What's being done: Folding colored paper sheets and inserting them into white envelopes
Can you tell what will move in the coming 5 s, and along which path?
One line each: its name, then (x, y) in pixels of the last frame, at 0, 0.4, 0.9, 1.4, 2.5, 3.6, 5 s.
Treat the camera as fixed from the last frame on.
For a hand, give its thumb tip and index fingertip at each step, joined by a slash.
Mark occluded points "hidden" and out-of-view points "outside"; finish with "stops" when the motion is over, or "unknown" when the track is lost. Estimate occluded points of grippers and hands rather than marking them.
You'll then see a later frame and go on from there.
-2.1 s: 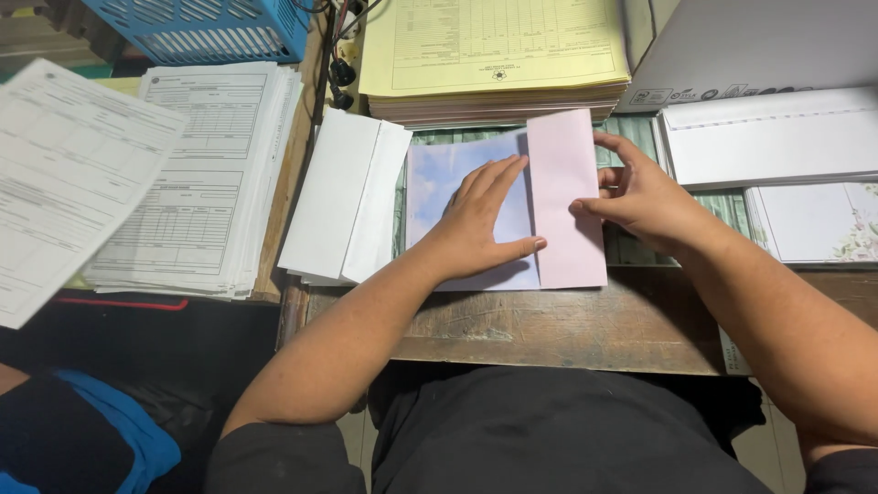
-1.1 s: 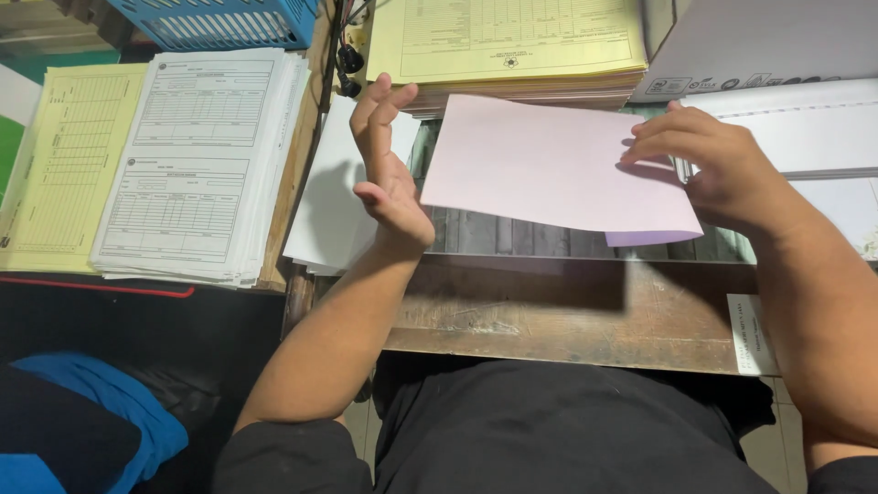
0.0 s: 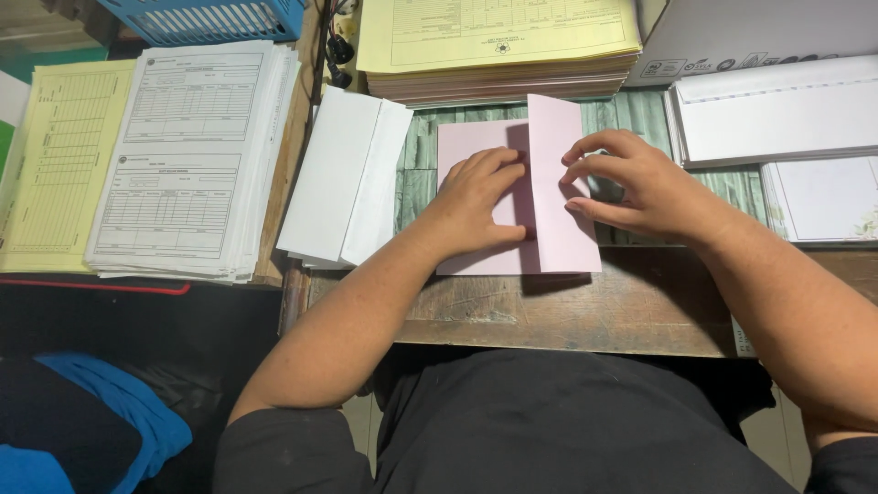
pink and blue paper sheet: (528, 192) (520, 193) (512, 193) (513, 194) (512, 193) (511, 194) (528, 151)
left hand: (525, 234)/(524, 177) (500, 180)/(507, 117) (530, 226)/(523, 166) (529, 228)/(520, 164) (538, 277)/(520, 161) (537, 278)/(520, 164) (433, 124)/(468, 123)
right hand: (568, 204)/(567, 183) (556, 212)/(553, 189) (559, 218)/(559, 171) (562, 236)/(559, 166) (552, 250)/(557, 153) (560, 246)/(556, 165) (582, 192)/(586, 175)

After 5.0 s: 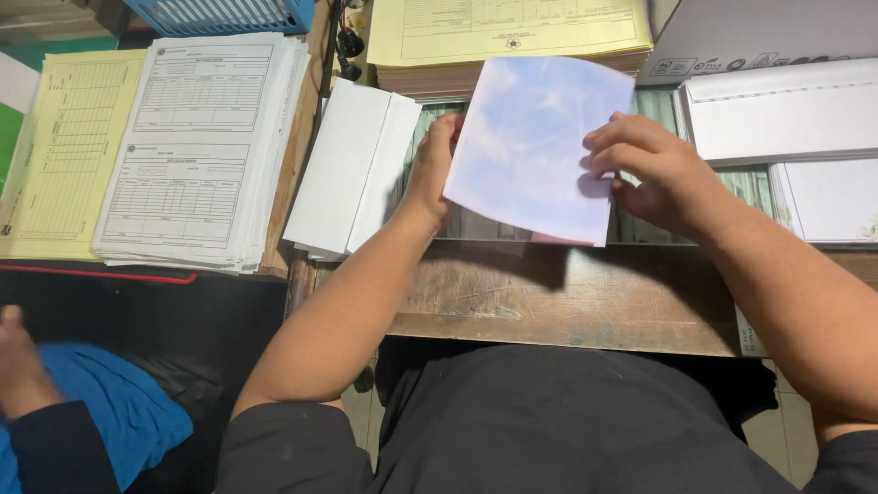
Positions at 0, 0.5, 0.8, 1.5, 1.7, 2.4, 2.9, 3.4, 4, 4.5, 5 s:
pink and blue paper sheet: (538, 148) (529, 184) (536, 187) (553, 190) stops
left hand: (443, 119)/(478, 120) (492, 177)/(476, 148) (500, 138)/(504, 146) (550, 208)/(549, 159) (554, 210)/(551, 162) stops
right hand: (590, 191)/(595, 174) (603, 174)/(584, 166) (580, 188)/(572, 169) (584, 212)/(582, 144) (586, 212)/(584, 142) (587, 214)/(588, 146) (584, 215)/(586, 147) (593, 217)/(579, 154) (589, 216)/(575, 143) stops

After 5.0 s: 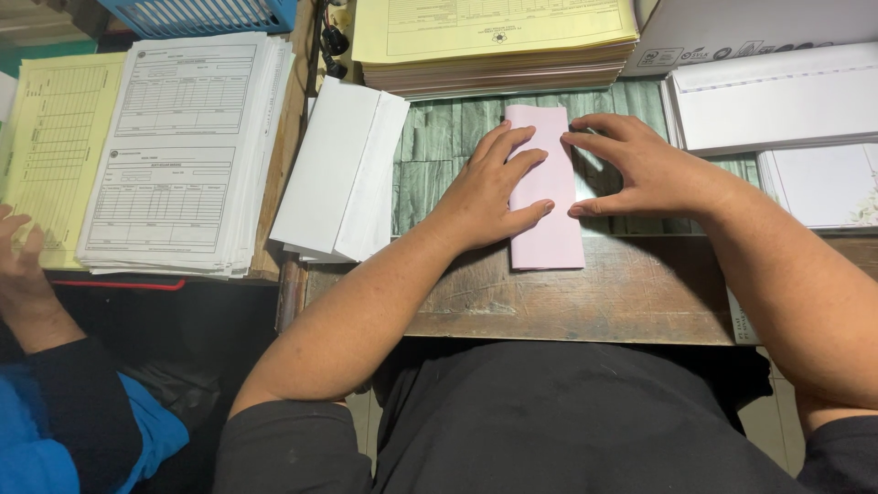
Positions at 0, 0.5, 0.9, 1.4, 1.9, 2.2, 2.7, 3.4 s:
left hand: (549, 206)/(543, 158) (549, 206)/(543, 158) (549, 207)/(541, 156) (549, 213)/(512, 130) (535, 366)/(491, 304) (571, 236)/(553, 160) (577, 241)/(554, 143) (595, 276)/(570, 167)

